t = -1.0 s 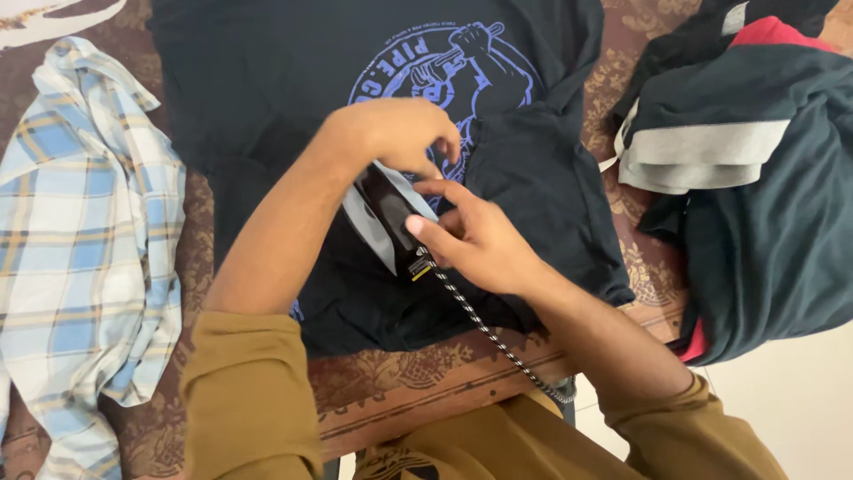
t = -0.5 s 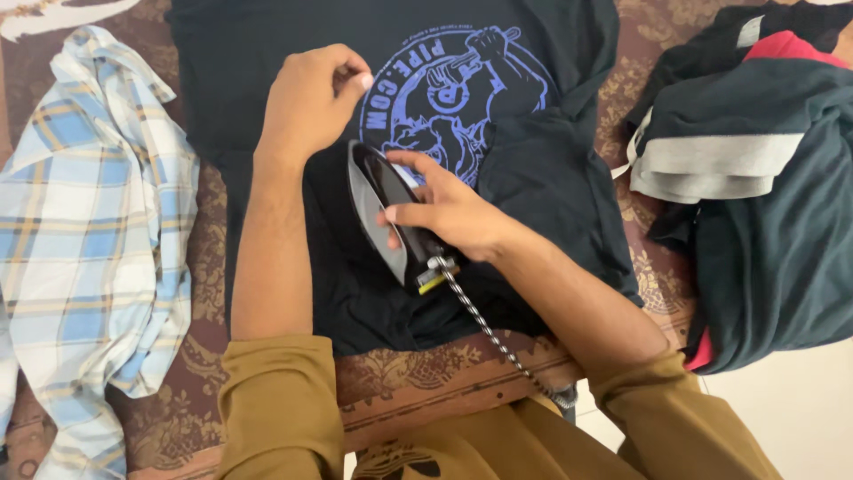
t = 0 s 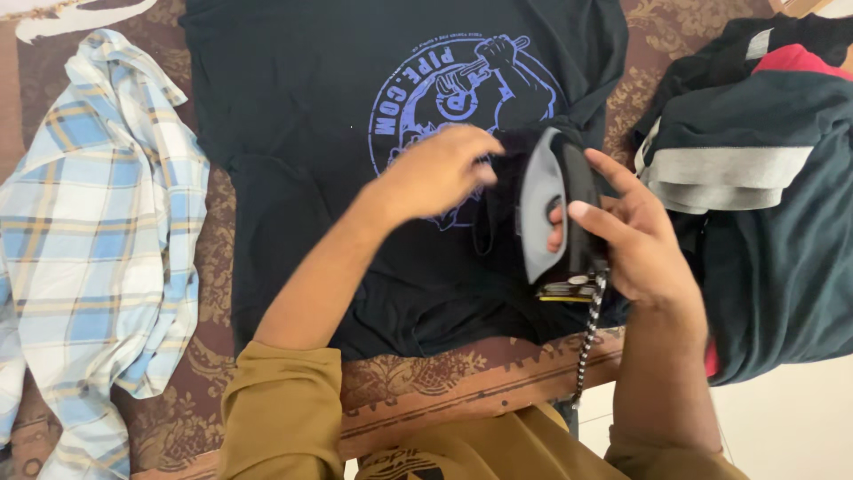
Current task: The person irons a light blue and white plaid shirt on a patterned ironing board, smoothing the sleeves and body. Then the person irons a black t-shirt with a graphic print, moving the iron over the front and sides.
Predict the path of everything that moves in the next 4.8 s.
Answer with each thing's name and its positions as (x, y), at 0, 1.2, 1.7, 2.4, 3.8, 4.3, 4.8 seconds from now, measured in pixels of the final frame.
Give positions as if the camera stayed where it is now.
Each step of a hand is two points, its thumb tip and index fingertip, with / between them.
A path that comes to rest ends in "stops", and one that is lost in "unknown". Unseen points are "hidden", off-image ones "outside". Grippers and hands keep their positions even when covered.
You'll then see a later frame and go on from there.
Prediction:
black and grey clothes iron: (560, 213) (527, 219) (614, 240) (678, 190) (666, 200) stops
black t-shirt with purple print: (412, 153) (412, 153) (412, 153) (412, 153) (412, 113) (401, 211) hidden
left hand: (488, 180)/(494, 151) (450, 253)/(488, 169) (453, 251)/(489, 172) (453, 247)/(485, 170) (136, 282)/(123, 251) (66, 79)/(8, 26) unknown
right hand: (581, 208)/(586, 152) (546, 219)/(550, 165) (644, 226)/(629, 182) (698, 172)/(696, 131) (696, 160)/(696, 125) unknown

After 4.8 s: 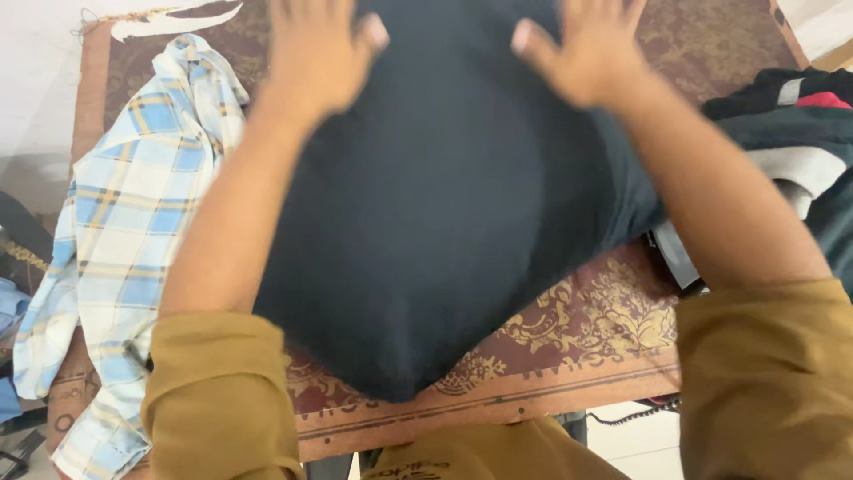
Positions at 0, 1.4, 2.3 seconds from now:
black t-shirt with purple print: hidden (442, 187) (445, 168)

